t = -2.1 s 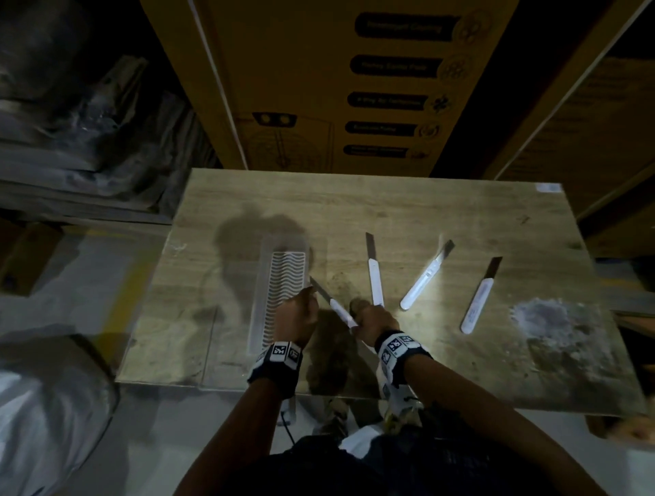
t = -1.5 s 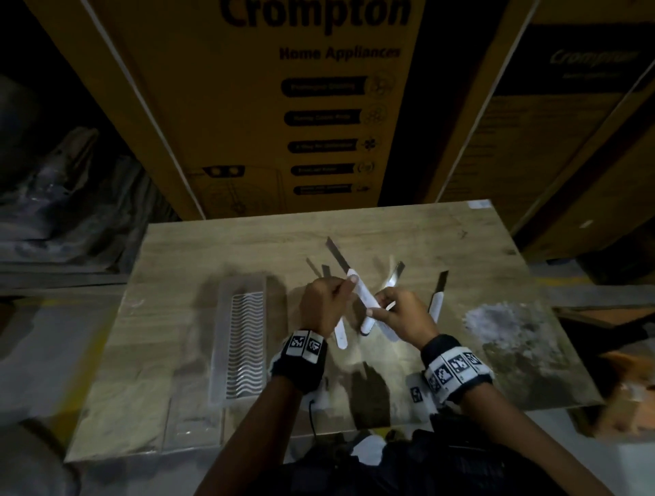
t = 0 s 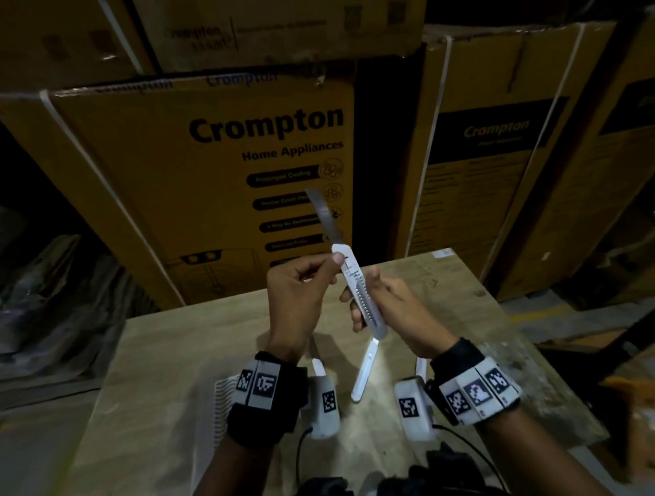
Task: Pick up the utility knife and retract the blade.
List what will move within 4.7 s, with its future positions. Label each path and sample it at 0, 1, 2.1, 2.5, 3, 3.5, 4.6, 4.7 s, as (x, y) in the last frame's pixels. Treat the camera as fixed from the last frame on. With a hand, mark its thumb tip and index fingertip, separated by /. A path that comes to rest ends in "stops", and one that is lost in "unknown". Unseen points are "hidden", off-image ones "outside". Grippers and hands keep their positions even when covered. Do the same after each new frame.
white utility knife: (350, 267) (362, 227) (362, 207) (352, 196) (348, 201) (349, 206) (342, 205) (341, 207)
left hand: (335, 258)/(337, 255) (344, 215)/(350, 217) (342, 192)/(345, 187) (331, 190)/(334, 185) (328, 191)/(332, 188) (329, 199)/(329, 191) (327, 194)/(328, 190) (323, 192)/(324, 189)
right hand: (368, 266)/(344, 301) (364, 224)/(352, 270) (365, 207)/(342, 246) (355, 203)/(352, 244) (351, 211)/(334, 241) (350, 216)/(343, 252) (347, 219)/(342, 259) (347, 222)/(333, 258)

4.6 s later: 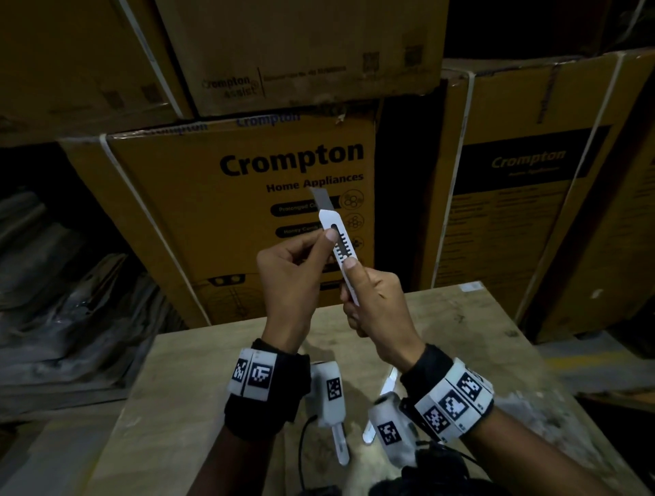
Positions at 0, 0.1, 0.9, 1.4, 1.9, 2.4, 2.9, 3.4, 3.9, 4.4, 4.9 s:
white utility knife: (340, 248) (338, 249) (336, 246) (338, 246) (326, 251) (324, 255) (325, 255) (329, 263) (318, 281) (308, 297) (322, 304)
left hand: (329, 234)/(331, 229) (326, 233)/(328, 228) (328, 237)/(334, 233) (326, 235)/(329, 230) (312, 232)/(314, 225) (307, 231)/(309, 227) (310, 230)/(313, 226) (312, 231)/(316, 229) (303, 246)/(306, 250) (292, 265)/(295, 271) (314, 270)/(314, 272)
right hand: (350, 258)/(343, 298) (348, 262)/(334, 296) (345, 264)/(327, 288) (351, 261)/(345, 294) (335, 267)/(325, 304) (335, 270)/(333, 305) (337, 273)/(329, 301) (340, 281)/(323, 304) (336, 306)/(343, 297) (324, 322)/(352, 336) (325, 327)/(355, 341)

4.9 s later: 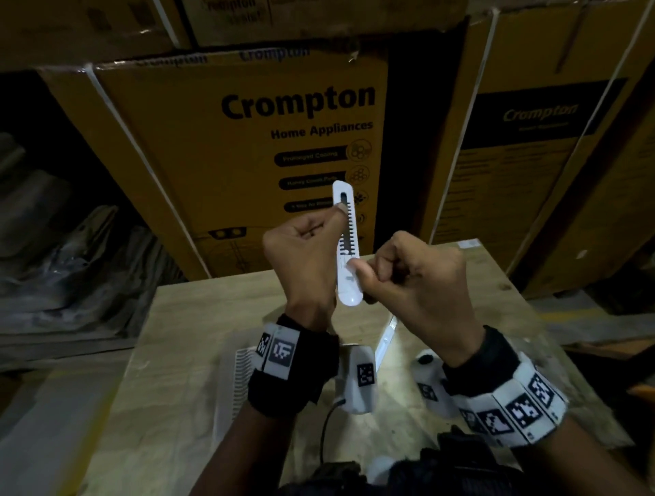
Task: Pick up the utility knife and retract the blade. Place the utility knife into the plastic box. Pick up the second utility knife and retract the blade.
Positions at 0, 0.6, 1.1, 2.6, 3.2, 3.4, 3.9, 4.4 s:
white utility knife: (347, 243) (321, 318) (266, 377) (234, 419) (234, 419) (234, 419) (234, 419) hidden
white utility knife: (361, 370) (361, 370) (361, 370) (361, 370) (361, 347) (395, 329) (414, 263) (305, 244)
left hand: (339, 209)/(339, 211) (299, 313)/(312, 318) (210, 422)/(207, 421) (270, 414)/(277, 404) (320, 393)/(319, 385) (340, 356)/(337, 353) (344, 265)/(349, 259) (319, 246)/(325, 245)
right hand: (355, 261)/(385, 274) (348, 345)/(341, 336) (276, 395)/(280, 395) (346, 374)/(352, 388) (366, 376)/(372, 383) (381, 359)/(385, 365) (386, 315)/(387, 316) (354, 276)/(352, 286)

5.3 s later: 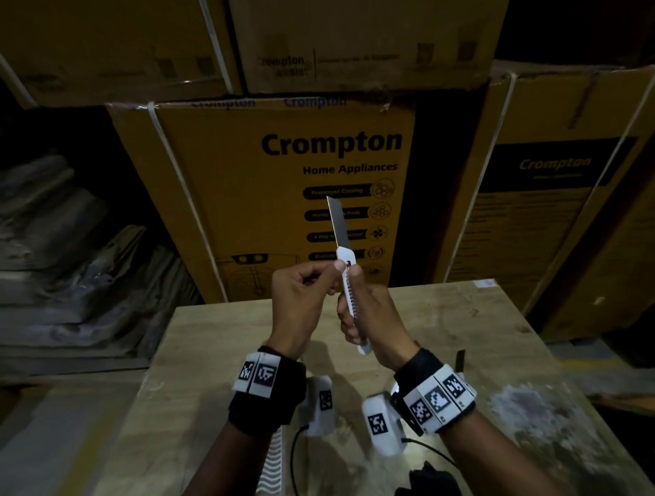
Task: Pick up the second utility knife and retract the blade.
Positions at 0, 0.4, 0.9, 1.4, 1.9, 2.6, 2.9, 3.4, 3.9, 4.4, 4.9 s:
white utility knife: (348, 275) (354, 268) (349, 265) (345, 262) (341, 255) (346, 248) (350, 258) (349, 250) (342, 247) (329, 239) (323, 242)
left hand: (339, 264)/(343, 263) (345, 260)/(348, 256) (340, 257)/(342, 252) (335, 255)/(338, 252) (331, 251)/(334, 248) (335, 242)/(336, 235) (342, 242)/(341, 234) (339, 233)/(338, 226) (332, 237)/(328, 227) (317, 224)/(312, 208) (310, 231)/(313, 221)
right hand: (354, 264)/(342, 310) (358, 259)/(356, 307) (358, 258)/(345, 309) (352, 257)/(347, 306) (352, 262)/(344, 311) (354, 255)/(344, 302) (358, 255)/(342, 304) (356, 256)/(344, 298) (351, 254)/(344, 295) (340, 246)/(322, 284) (333, 252)/(320, 285)

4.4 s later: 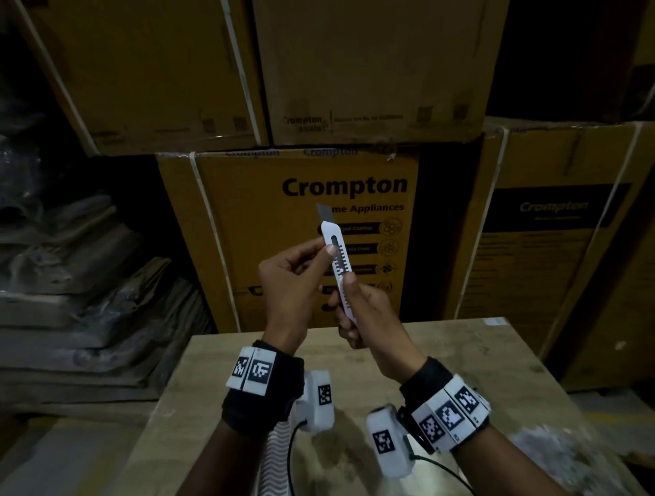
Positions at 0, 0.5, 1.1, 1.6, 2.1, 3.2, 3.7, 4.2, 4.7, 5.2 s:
white utility knife: (340, 265) (334, 267) (328, 273) (329, 281) (307, 283) (317, 287) (312, 284) (314, 294) (318, 292) (333, 297)
left hand: (330, 250)/(326, 238) (325, 256)/(327, 248) (318, 254)/(317, 248) (316, 257)/(318, 250) (292, 259)/(292, 252) (306, 273)/(308, 268) (301, 264)/(301, 257) (307, 270)/(306, 268) (312, 270)/(311, 267) (321, 275)/(321, 272)
right hand: (350, 269)/(333, 304) (343, 275)/(331, 303) (336, 283)/(320, 312) (333, 291)/(310, 301) (314, 296)/(304, 323) (319, 311)/(301, 323) (328, 312)/(319, 329) (324, 322)/(330, 343) (325, 326)/(329, 334) (345, 325)/(346, 332)

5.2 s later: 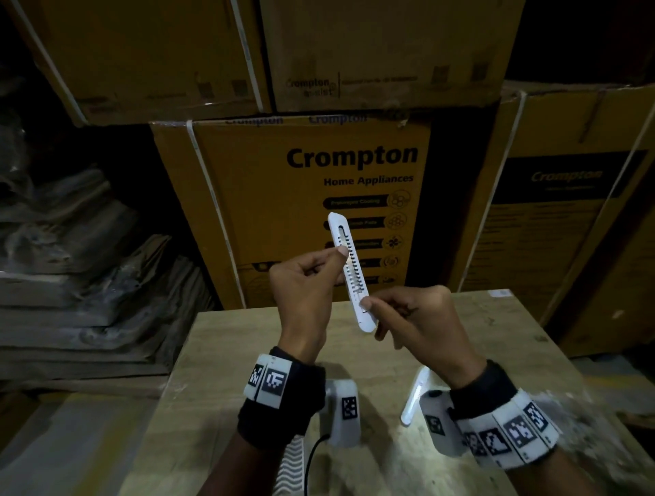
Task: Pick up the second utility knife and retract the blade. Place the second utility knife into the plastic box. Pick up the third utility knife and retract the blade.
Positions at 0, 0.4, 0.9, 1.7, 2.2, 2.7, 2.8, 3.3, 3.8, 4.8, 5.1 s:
white utility knife: (352, 272) (376, 311) (359, 399) (277, 450) (273, 447) (282, 437) (282, 437) (282, 437) (282, 437) (282, 437) hidden
white utility knife: (419, 389) (419, 389) (419, 389) (419, 389) (419, 389) (419, 389) (419, 389) (417, 388) (409, 416) (389, 305) (372, 297)
left hand: (341, 249)/(340, 246) (361, 294)/(363, 295) (291, 429)/(297, 443) (251, 464)/(251, 466) (248, 453)/(259, 445) (302, 423)/(309, 413) (320, 420)/(325, 410) (372, 422)/(372, 414) (377, 417)/(376, 412) (377, 296)/(380, 292) (358, 284)/(362, 282)
right hand: (368, 300)/(368, 307) (393, 334)/(394, 337) (370, 413)/(372, 427) (274, 469)/(280, 475) (287, 471)/(281, 485) (372, 427)/(361, 426) (392, 418)/(383, 411) (409, 424)/(409, 419) (407, 439)/(420, 446) (404, 342)/(402, 337) (391, 305)/(383, 326)

